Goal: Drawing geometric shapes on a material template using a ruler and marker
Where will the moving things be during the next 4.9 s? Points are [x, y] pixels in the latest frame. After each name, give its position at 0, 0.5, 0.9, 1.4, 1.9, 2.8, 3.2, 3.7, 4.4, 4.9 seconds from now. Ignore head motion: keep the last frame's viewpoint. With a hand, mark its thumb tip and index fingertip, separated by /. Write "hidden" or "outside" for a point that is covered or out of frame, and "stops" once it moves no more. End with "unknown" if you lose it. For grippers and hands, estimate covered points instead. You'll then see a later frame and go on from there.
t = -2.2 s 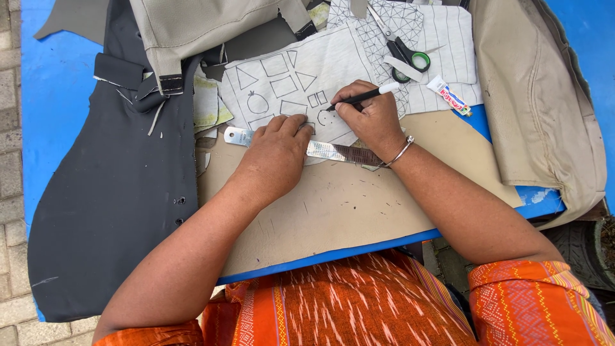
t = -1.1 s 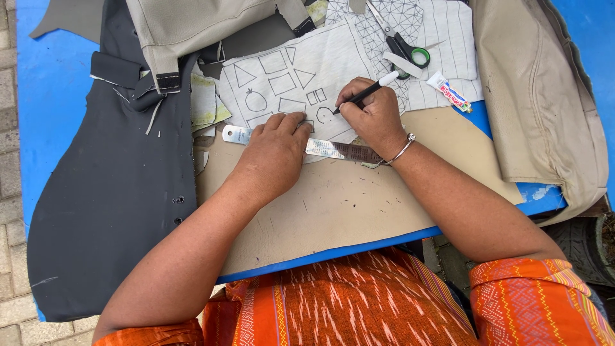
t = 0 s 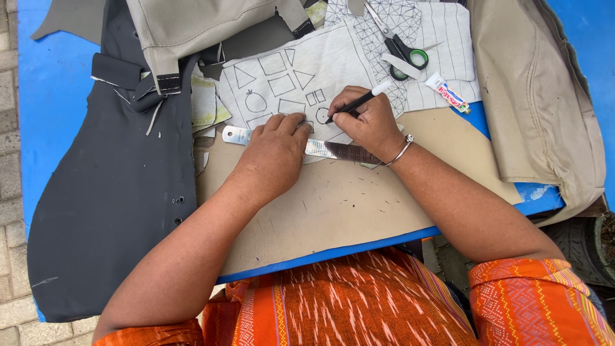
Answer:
right hand: [332, 112]/[329, 114] [337, 107]/[334, 108] [341, 102]/[337, 104] [332, 101]/[328, 100] [330, 102]/[326, 101] [334, 105]/[331, 106] [332, 105]/[330, 105] [328, 108]/[326, 109] [335, 100]/[333, 100] [333, 101]/[331, 102]

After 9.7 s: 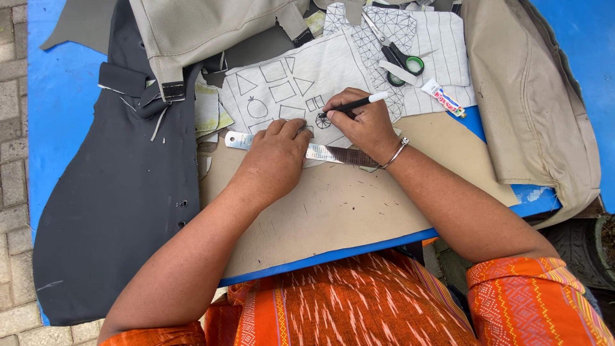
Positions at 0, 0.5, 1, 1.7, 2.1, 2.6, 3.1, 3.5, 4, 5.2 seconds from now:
black marker with white cap: [355, 104] [356, 104] [358, 103] [361, 99] [364, 98] [361, 101] [372, 96] [359, 121] [395, 82] [391, 84]
steel ruler: [315, 152] [315, 152] [315, 152] [315, 152] [315, 152] [315, 152] [317, 142] [325, 123] [355, 76] [353, 75]
left hand: [298, 157]/[307, 135] [298, 158]/[307, 135] [298, 158]/[307, 135] [298, 157]/[307, 135] [298, 158]/[307, 135] [299, 156]/[307, 135] [294, 147]/[304, 132] [304, 130]/[303, 99] [312, 156]/[308, 121] [312, 162]/[307, 136]
right hand: [327, 108]/[324, 109] [328, 112]/[326, 113] [332, 111]/[330, 113] [335, 109]/[332, 110] [338, 106]/[336, 108] [333, 110]/[331, 112] [356, 91]/[349, 76] [352, 126]/[334, 105] [377, 91]/[372, 60] [370, 87]/[368, 61]

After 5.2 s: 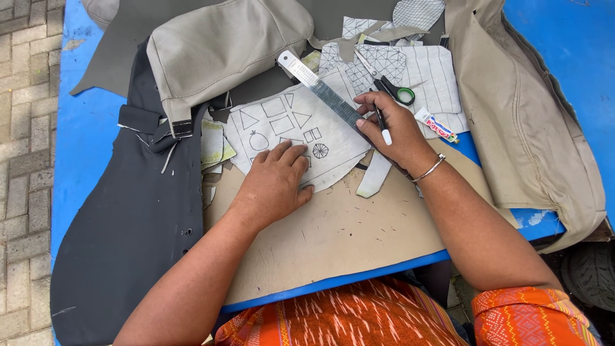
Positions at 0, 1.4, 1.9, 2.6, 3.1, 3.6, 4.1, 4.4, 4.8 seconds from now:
black marker with white cap: [381, 117] [385, 115] [373, 128] [357, 158] [354, 137] [357, 119] [344, 123] [341, 127] [340, 127]
steel ruler: [344, 111] [344, 102] [338, 129] [325, 168] [329, 187] [328, 198] [319, 201] stops
white fabric template with drawn shapes: [298, 135] [296, 135] [294, 159] [299, 177] [296, 181] stops
left hand: [309, 190]/[304, 166] [307, 198]/[320, 181] [304, 219]/[310, 206] [312, 189]/[301, 152] [322, 183]/[302, 143] [321, 180]/[303, 140] [315, 182]/[306, 137] stops
right hand: [360, 120]/[358, 97] [364, 114]/[362, 92] [361, 139]/[350, 109] [335, 158]/[325, 150] [334, 125]/[321, 118] [333, 124]/[332, 113] [325, 125]/[321, 119] stops

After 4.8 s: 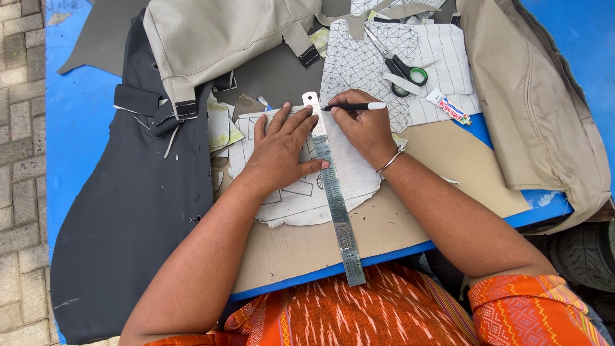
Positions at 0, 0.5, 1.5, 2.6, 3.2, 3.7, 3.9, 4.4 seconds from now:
black marker with white cap: [354, 107] [351, 111] [353, 114] [339, 134] [364, 100] [351, 106] [348, 107] [346, 108]
steel ruler: [332, 185] [332, 185] [332, 184] [356, 129] [355, 126] stops
right hand: [335, 107]/[331, 103] [333, 110]/[329, 106] [336, 105]/[328, 102] [347, 140]/[318, 121] [342, 104]/[337, 95] [327, 115]/[324, 111] stops

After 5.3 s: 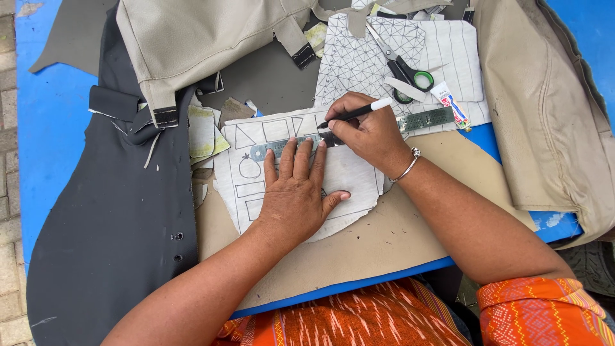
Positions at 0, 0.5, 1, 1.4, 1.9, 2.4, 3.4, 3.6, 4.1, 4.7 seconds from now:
black marker with white cap: [355, 113] [353, 108] [371, 108] [361, 110] [356, 110] [353, 112] [359, 125] [364, 119] [392, 108] [359, 117]
steel ruler: [352, 135] [348, 126] [340, 161] [344, 163] [337, 171] [337, 171] [338, 170] [341, 174] [355, 149] [344, 143]
left hand: [349, 195]/[322, 146] [339, 171]/[316, 132] [313, 169]/[313, 145] [320, 172]/[318, 142] [321, 171]/[320, 141] [322, 171]/[321, 141] [325, 168]/[321, 141] [326, 178]/[319, 150] [330, 189]/[312, 151] [338, 194]/[315, 152]
right hand: [330, 120]/[327, 118] [331, 108]/[324, 100] [350, 112]/[343, 100] [340, 114]/[336, 105] [338, 114]/[335, 105] [335, 114]/[331, 107] [342, 126]/[338, 125] [346, 120]/[343, 117] [368, 104]/[364, 98] [339, 125]/[334, 120]

